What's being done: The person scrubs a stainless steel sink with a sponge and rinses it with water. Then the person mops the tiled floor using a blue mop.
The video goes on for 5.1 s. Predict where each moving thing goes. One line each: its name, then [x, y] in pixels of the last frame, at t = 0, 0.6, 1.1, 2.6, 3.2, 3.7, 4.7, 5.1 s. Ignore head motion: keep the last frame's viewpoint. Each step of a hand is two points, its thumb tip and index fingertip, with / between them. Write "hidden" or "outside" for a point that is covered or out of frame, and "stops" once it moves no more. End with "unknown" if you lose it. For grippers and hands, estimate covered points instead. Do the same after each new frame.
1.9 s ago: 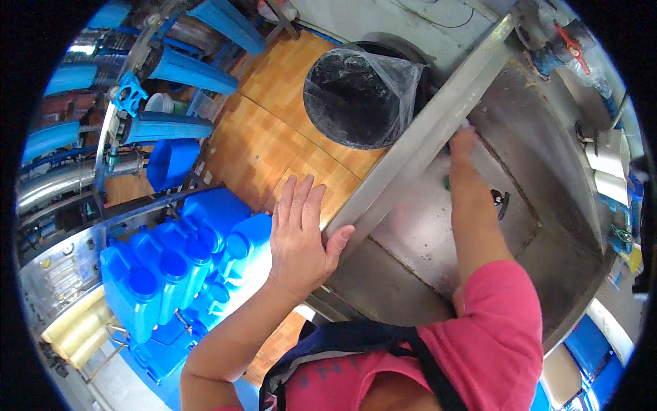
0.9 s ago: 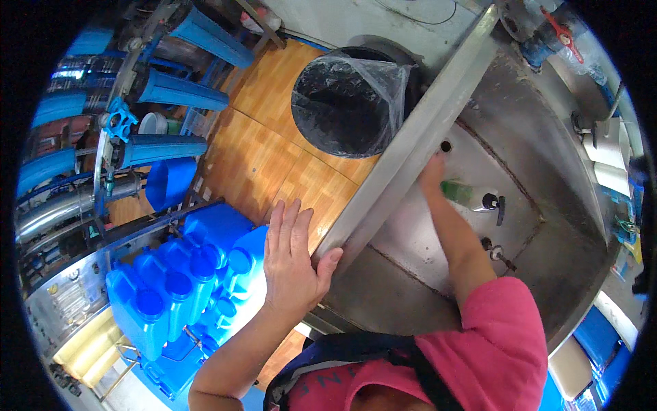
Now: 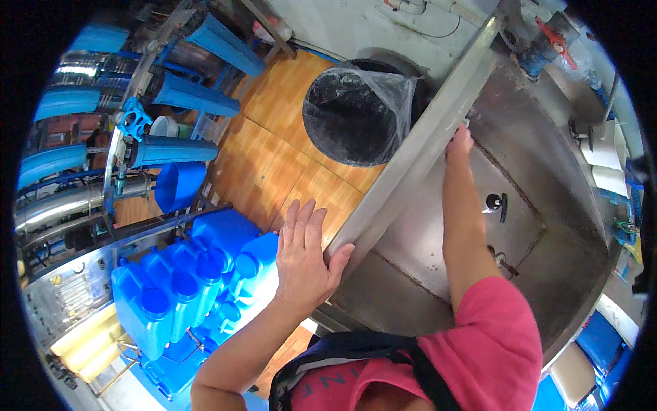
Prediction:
blue and white scrub brush: [465, 123] [465, 117] [404, 192] [505, 151] [540, 134] [586, 225] [550, 268] [553, 259]
left hand: [350, 247]/[322, 211] [347, 244]/[325, 211] [346, 244]/[324, 211] [351, 247]/[329, 213] [347, 236]/[324, 205] [355, 225]/[342, 192] [540, 142]/[532, 137] [489, 224]/[498, 198]
right hand: [454, 117]/[453, 122] [461, 112]/[458, 118] [415, 169]/[410, 171] [499, 143]/[490, 140] [537, 138]/[527, 128] [589, 228]/[583, 223] [567, 271]/[557, 255] [559, 260]/[546, 260]

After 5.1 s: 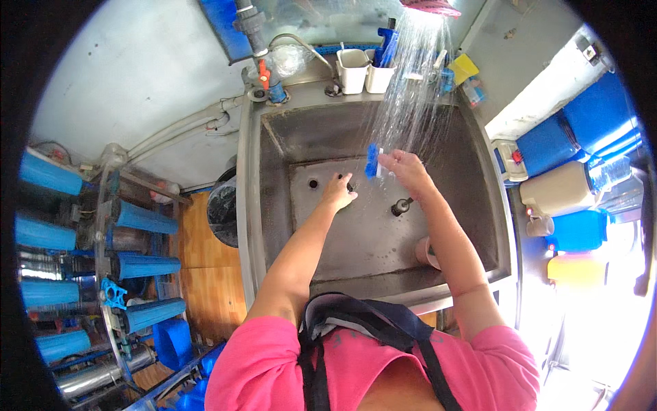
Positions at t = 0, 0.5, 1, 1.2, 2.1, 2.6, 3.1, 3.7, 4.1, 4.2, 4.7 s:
blue and white scrub brush: [375, 161] [378, 248] [365, 255] stops
green soap pump bottle: [344, 195] [362, 203] [356, 241] stops
left hand: [356, 194]/[347, 175] [379, 188]/[364, 187] [364, 230]/[357, 228] [362, 215]/[353, 209] [366, 124]/[386, 121] [330, 149]/[351, 141] [320, 192]/[332, 195] [311, 139]/[325, 129] [305, 206]/[315, 205] [306, 207]/[312, 206] [275, 220]/[267, 196]
right hand: [382, 157]/[384, 167] [377, 255]/[386, 247] [395, 168]/[378, 163] [397, 169]/[378, 160] [429, 131]/[420, 119] [371, 122]/[352, 121] [411, 135]/[398, 125] [348, 109]/[328, 106] [365, 154]/[352, 153] [333, 147]/[318, 151] [331, 144]/[316, 148]

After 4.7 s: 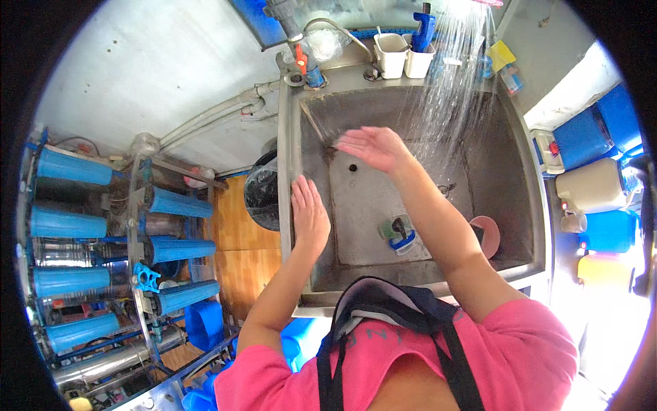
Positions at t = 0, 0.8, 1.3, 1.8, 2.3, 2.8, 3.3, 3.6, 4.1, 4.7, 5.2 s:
green soap pump bottle: [394, 228] [394, 228] [394, 228] [394, 228] [394, 228] [394, 228] [394, 228] [394, 228] [394, 228] [392, 227] [424, 165]
left hand: [316, 204]/[308, 181] [318, 199]/[308, 173] [322, 280]/[319, 266] [346, 287]/[340, 287] [301, 276]/[293, 241] [317, 300]/[307, 300] [318, 254]/[323, 260] [353, 232]/[352, 233] [393, 141]/[407, 136] [385, 150]/[391, 159] [405, 133]/[418, 138]
right hand: [372, 128]/[357, 133] [422, 144]/[410, 140] [370, 164]/[358, 169] [379, 162]/[367, 163] [410, 140]/[398, 139] [430, 138]/[420, 133] [352, 301]/[342, 279] [477, 283]/[468, 266] [434, 137]/[420, 127] [392, 236]/[385, 221] [433, 152]/[432, 148]

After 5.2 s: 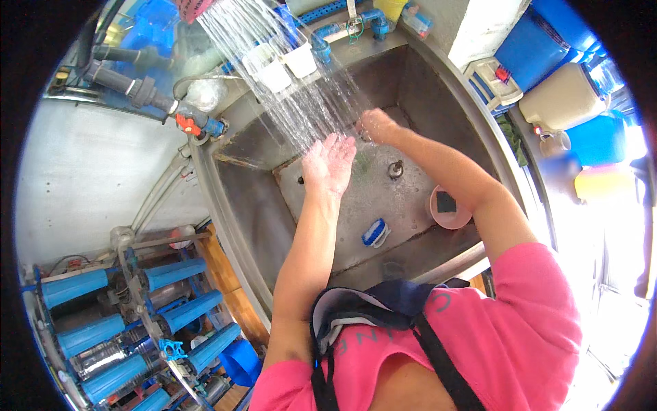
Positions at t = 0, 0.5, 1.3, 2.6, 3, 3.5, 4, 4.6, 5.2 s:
blue and white scrub brush: [376, 233] [376, 233] [375, 233] [356, 256] [379, 179] [346, 261] [358, 175] [367, 71] [379, 110]
green soap pump bottle: [364, 152] [392, 102] [387, 111] stops
left hand: [315, 143]/[334, 138] [322, 159]/[339, 156] [311, 187]/[325, 187] [283, 244]/[286, 238] [286, 255]/[283, 249] [281, 254]/[279, 248] [286, 248]/[285, 243] [321, 132]/[338, 123] [286, 133]/[290, 139]
right hand: [366, 136]/[365, 132] [397, 94]/[395, 90] [385, 252]/[381, 249] [362, 258]/[361, 256] [370, 184]/[376, 172] [345, 257]/[350, 256] [362, 182]/[365, 175] [377, 104]/[380, 94] [376, 112]/[380, 103]

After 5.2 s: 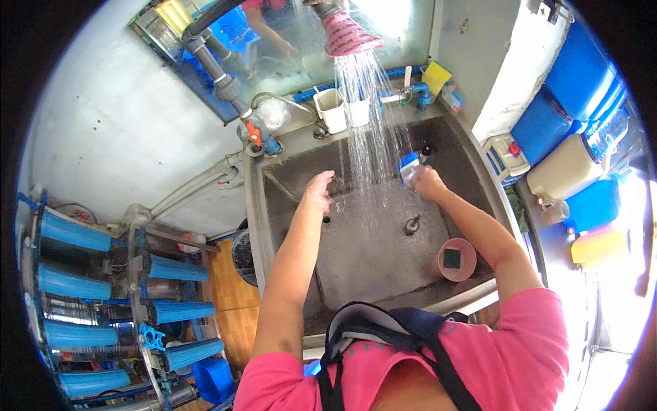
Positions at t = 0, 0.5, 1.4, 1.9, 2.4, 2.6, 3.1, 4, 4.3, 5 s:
blue and white scrub brush: [411, 167] [317, 80] [325, 98] [327, 94] stops
left hand: [333, 169]/[331, 176] [321, 176]/[330, 179] [357, 186]/[368, 191] [359, 172]/[383, 171] [387, 190]/[392, 185] [390, 192]/[398, 203] [242, 130]/[266, 132] [268, 127]/[258, 136] [415, 227]/[391, 228] [375, 242]/[374, 226]
right hand: [408, 168]/[412, 163] [328, 82]/[329, 75] [320, 99]/[316, 87] [373, 163]/[366, 165] [372, 194]/[364, 200] [370, 189]/[358, 207] [397, 142]/[384, 148] [394, 207]/[397, 206] [382, 191]/[381, 194] [351, 219]/[356, 216]

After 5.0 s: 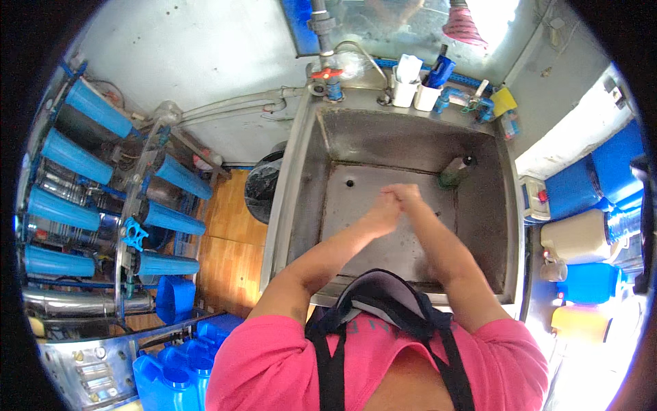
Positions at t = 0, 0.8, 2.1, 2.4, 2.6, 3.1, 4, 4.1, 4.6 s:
left hand: [394, 217]/[399, 202] [334, 77]/[327, 80] [392, 224]/[399, 194] [378, 269]/[361, 242] [354, 330]/[354, 294] outside outside outside outside
right hand: [381, 187]/[386, 187] [403, 236]/[404, 225] [413, 216]/[397, 199] [400, 234]/[397, 230] [391, 232]/[389, 224] [301, 402]/[292, 410] outside outside [309, 387]/[304, 386]

